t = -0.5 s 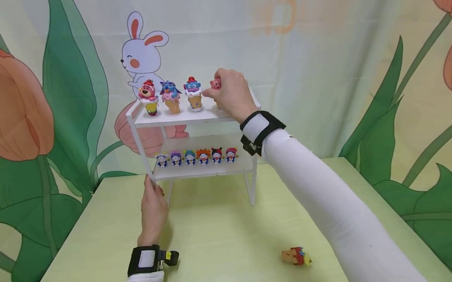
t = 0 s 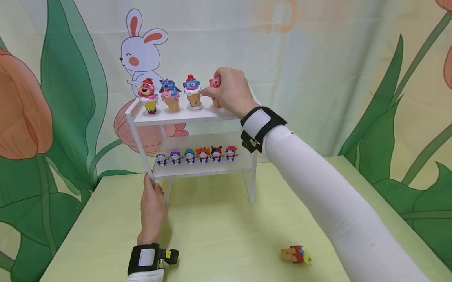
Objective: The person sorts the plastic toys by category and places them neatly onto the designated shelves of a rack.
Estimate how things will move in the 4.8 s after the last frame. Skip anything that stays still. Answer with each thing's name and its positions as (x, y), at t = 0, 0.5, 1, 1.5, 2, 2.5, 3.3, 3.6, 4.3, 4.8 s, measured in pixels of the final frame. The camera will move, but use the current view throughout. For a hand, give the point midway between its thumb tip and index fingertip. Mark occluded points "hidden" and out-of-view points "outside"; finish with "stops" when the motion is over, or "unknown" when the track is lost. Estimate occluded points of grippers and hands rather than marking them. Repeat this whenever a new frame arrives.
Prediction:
right hand: (205, 95) (206, 93) (208, 93) (213, 75) (232, 82) (259, 116) (284, 205) (287, 229) (285, 244) (284, 242)

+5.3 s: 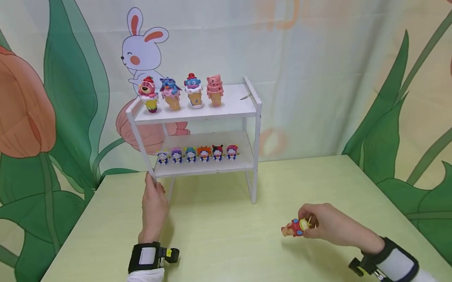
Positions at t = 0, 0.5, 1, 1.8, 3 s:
red and yellow ice cream cone toy: (296, 227) (294, 195) (281, 166) (253, 86) (238, 90)
right hand: (288, 218) (287, 189) (277, 164) (251, 91) (232, 90)

